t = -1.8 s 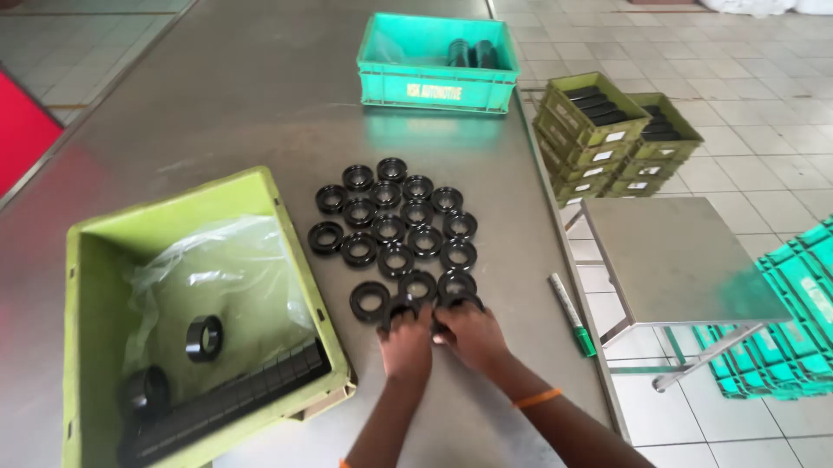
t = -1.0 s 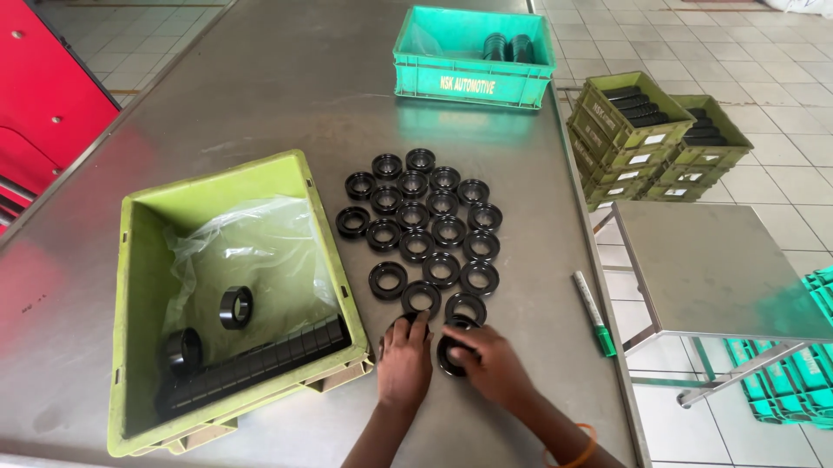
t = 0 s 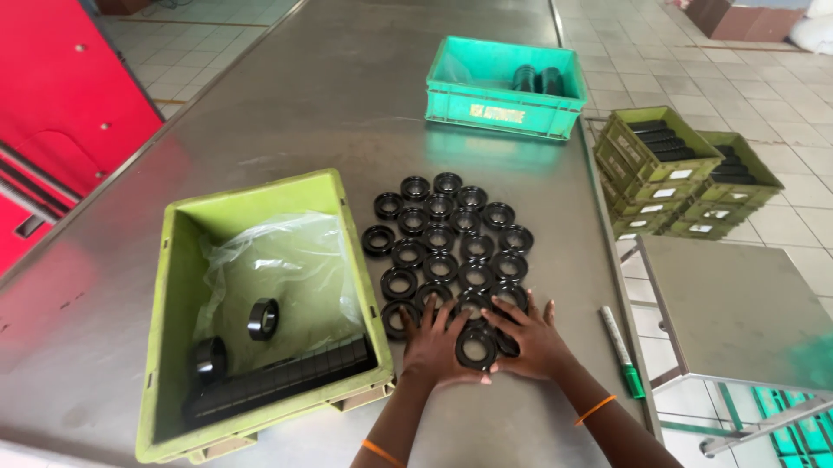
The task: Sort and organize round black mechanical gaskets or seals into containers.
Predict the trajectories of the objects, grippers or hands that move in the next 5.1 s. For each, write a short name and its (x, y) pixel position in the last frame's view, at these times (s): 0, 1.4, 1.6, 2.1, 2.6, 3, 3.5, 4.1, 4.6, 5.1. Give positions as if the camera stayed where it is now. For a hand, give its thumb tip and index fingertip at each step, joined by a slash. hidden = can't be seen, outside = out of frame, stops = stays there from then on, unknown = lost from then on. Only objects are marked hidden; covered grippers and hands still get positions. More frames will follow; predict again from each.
black ring seal: (401, 319) (386, 296) (386, 296) (386, 296) hidden hidden hidden hidden hidden hidden
black ring seal: (476, 347) (413, 320) (413, 320) (413, 320) (413, 320) hidden hidden hidden hidden hidden
black ring seal: (263, 319) (503, 340) (501, 345) (508, 278) stops
black ring seal: (208, 359) (458, 360) (450, 359) (458, 321) (502, 306) stops
black ring seal: hidden hidden hidden hidden hidden hidden (323, 301) (333, 293) (419, 320) (522, 361)
pair of black ring seals: hidden hidden hidden hidden hidden hidden (328, 335) (333, 331) (359, 322) (458, 370)
left hand: (488, 386)/(467, 308) (469, 371)/(466, 349) (470, 380)/(467, 352) (476, 346)/(466, 315) (303, 390)/(296, 326) (300, 364)/(306, 329) (318, 300)/(323, 316) (313, 290)/(323, 302) (315, 320)/(334, 290) (472, 392)/(475, 354)
right hand: (490, 373)/(481, 311) (490, 350)/(490, 324) (490, 371)/(483, 343) (483, 335)/(469, 309) (320, 373)/(301, 339) (330, 344)/(310, 322) (311, 318)/(290, 286) (315, 318)/(302, 285) (387, 319)/(395, 283) (503, 379)/(506, 361)

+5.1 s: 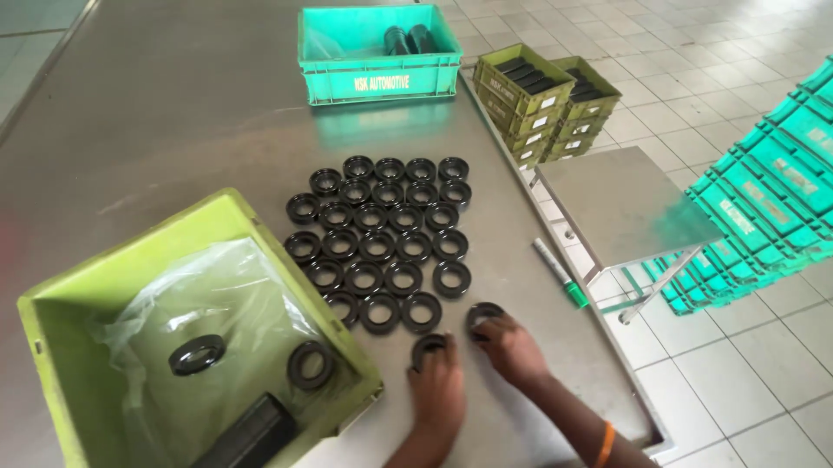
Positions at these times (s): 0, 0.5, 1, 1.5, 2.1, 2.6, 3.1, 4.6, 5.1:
black ring seal: (197, 354) (197, 354) (197, 354) (197, 354) (202, 333) (167, 299) (492, 253) (476, 253) (472, 243)
black ring seal: (310, 364) (310, 364) (332, 358) (277, 340) (216, 319) (184, 297) hidden (481, 265) (481, 265)
black ring seal: (487, 321) (475, 302) (475, 302) (475, 302) (475, 302) (475, 302) (475, 302) hidden hidden
pair of black ring seals: (432, 352) (419, 384) (426, 366) (426, 366) (426, 366) (426, 366) (426, 366) hidden hidden
stack of black ring seals: hidden hidden hidden hidden hidden hidden (247, 220) (283, 152) (294, 170)
left hand: (456, 370)/(447, 334) (460, 400)/(443, 372) (392, 404)/(395, 393) (276, 425)/(276, 382) (309, 446)/(325, 410) (285, 446)/(308, 410) (239, 194)/(241, 182) (301, 142)/(305, 138) (336, 168)/(323, 162)
right hand: (479, 346)/(477, 329) (506, 348)/(496, 339) (325, 372)/(305, 360) (301, 348)/(281, 341) (180, 346)/(165, 314) (154, 306)/(124, 271) (484, 254)/(463, 232) (455, 217)/(461, 209) (409, 246)/(420, 214)

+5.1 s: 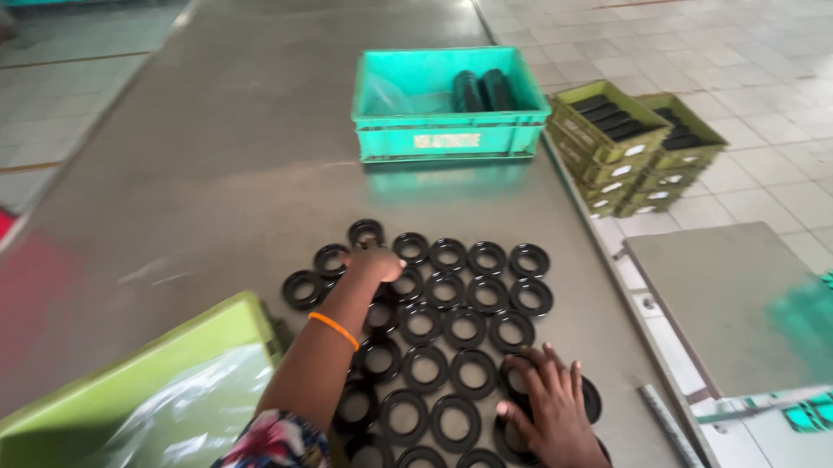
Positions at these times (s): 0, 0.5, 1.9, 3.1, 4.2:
olive green plastic crate: (156, 403) hidden outside stops
black ring seal: (581, 400) (609, 387) stops
left hand: (397, 265)/(382, 251) outside outside outside outside

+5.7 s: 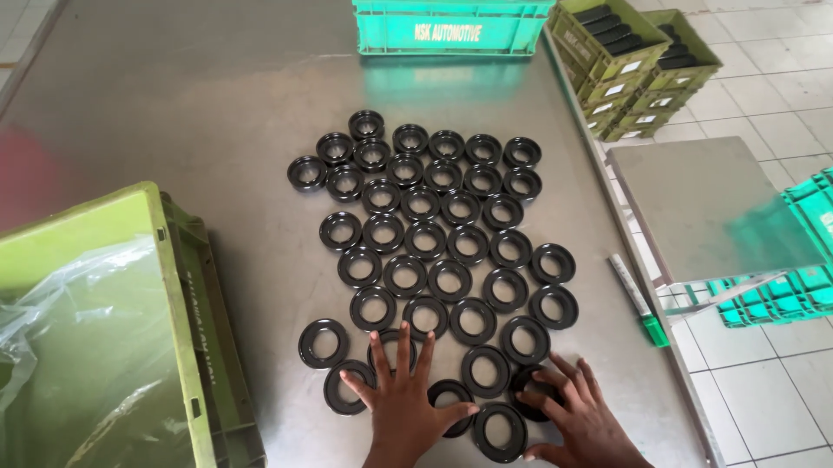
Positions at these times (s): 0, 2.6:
olive green plastic crate: (104, 351) (753, 279)
left hand: (478, 409)/(428, 333) (785, 303)/(773, 283)
right hand: (524, 452)/(527, 389) outside

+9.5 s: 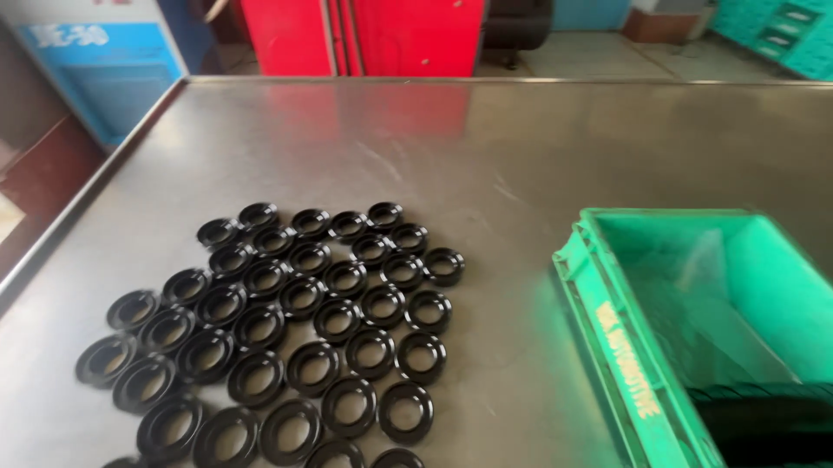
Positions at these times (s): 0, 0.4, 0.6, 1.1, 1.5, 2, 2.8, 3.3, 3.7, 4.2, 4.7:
teal plastic crate: (703, 338) (703, 338) (703, 338) (704, 366) (720, 372) (711, 360) (587, 269) stops
black ring seal: (397, 461) hidden hidden hidden hidden hidden outside (355, 442) (363, 460) (378, 458) (369, 447)

